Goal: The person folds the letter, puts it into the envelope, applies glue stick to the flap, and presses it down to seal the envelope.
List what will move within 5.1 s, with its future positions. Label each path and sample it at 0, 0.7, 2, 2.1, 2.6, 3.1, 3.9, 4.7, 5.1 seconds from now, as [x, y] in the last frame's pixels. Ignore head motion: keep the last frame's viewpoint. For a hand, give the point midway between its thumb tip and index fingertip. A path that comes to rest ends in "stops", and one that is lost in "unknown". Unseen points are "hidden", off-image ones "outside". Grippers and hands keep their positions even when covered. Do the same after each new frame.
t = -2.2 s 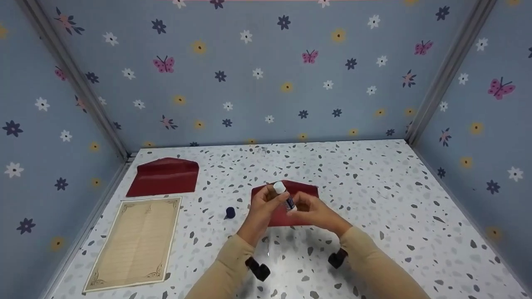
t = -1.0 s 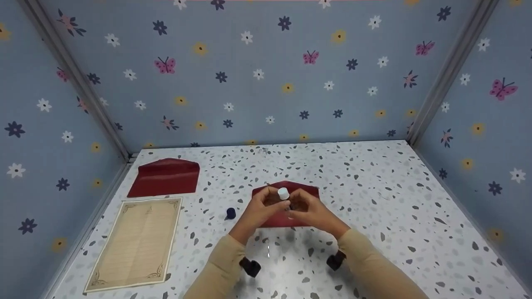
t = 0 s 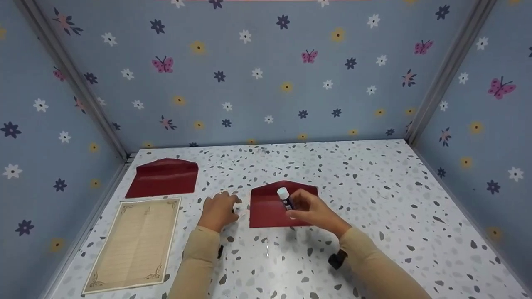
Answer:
blue and white glue stick: [286, 201] [288, 202] [285, 206] [286, 206] [286, 209] [285, 211] [337, 192] [351, 194] [352, 194]
dark blue glue cap: hidden [234, 209] [271, 198] [272, 199] [275, 203] [278, 203] [341, 183] [355, 185] [356, 184]
left hand: [232, 206] [233, 206] [269, 197] [270, 197] [272, 201] [275, 200] [254, 204] [250, 204] [250, 204]
right hand: [282, 204] [283, 205] [281, 206] [281, 206] [279, 208] [278, 209] [327, 191] [345, 190] [345, 184]

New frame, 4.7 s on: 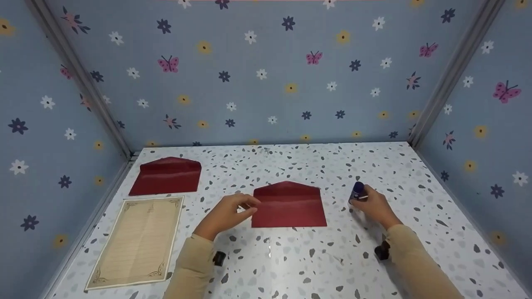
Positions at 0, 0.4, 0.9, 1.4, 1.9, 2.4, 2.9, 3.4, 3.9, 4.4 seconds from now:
left hand: [253, 204] [253, 204] [256, 201] [260, 194] [266, 193] [267, 194] [268, 197] [268, 205] stops
right hand: [347, 192] [348, 186] [344, 171] [313, 183] [300, 194] [299, 193] [297, 195] [295, 202] stops

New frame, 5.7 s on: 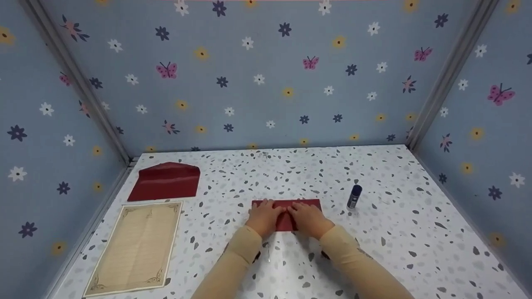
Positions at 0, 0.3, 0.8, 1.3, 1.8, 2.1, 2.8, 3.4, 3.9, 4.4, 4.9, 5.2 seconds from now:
dark red envelope: [286, 215] [286, 215] [286, 215] [286, 215] [286, 215] [286, 216] [286, 215] [287, 215] [286, 215] [286, 214] [285, 210] [283, 204]
left hand: [274, 209] [276, 209] [276, 209] [275, 211] [274, 212] [274, 212] [268, 212] [267, 212] [269, 225] [272, 232] [274, 227] [274, 221]
right hand: [286, 212] [286, 214] [284, 213] [287, 213] [291, 212] [291, 211] [294, 210] [295, 209] [296, 224] [298, 229] [296, 225] [292, 221]

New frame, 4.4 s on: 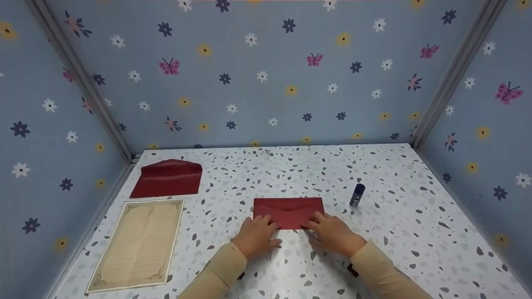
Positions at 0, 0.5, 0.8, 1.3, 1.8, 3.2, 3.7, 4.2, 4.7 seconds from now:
dark red envelope: [288, 213] [287, 208] [286, 202] [283, 189] [280, 180] [278, 172] stops
left hand: [274, 230] [277, 225] [276, 219] [272, 203] [270, 194] [267, 187] [260, 197] [238, 202] [191, 203]
right hand: [300, 227] [298, 224] [294, 219] [288, 208] [286, 196] [286, 191] [284, 195] [279, 200] [269, 208]

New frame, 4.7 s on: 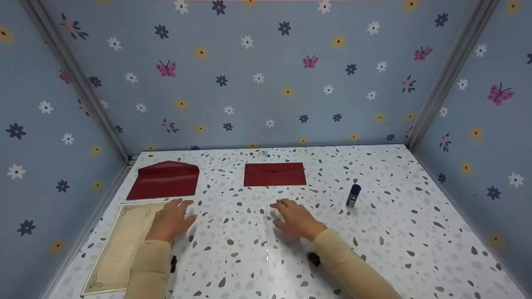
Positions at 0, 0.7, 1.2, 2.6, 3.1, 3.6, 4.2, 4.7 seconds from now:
cream letter paper: [136, 245] [136, 245] [153, 243] [230, 243] [255, 237] [282, 231] stops
left hand: [188, 205] [149, 219] [160, 222] [230, 223] [255, 219] [275, 225] [265, 249] [261, 252]
right hand: [266, 209] [252, 218] [250, 219] [244, 230] [270, 228] [297, 225] stops

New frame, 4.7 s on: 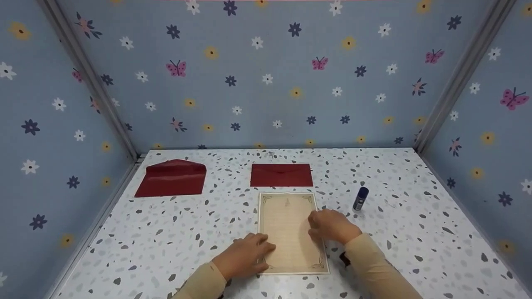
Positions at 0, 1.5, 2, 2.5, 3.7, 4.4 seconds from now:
cream letter paper: [291, 232] [292, 231] [291, 229] [291, 239] [292, 247] [292, 249]
left hand: [267, 253] [268, 253] [267, 254] [267, 254] [260, 244] [274, 239]
right hand: [304, 224] [293, 200] [291, 196] [290, 223] [291, 240] [292, 240]

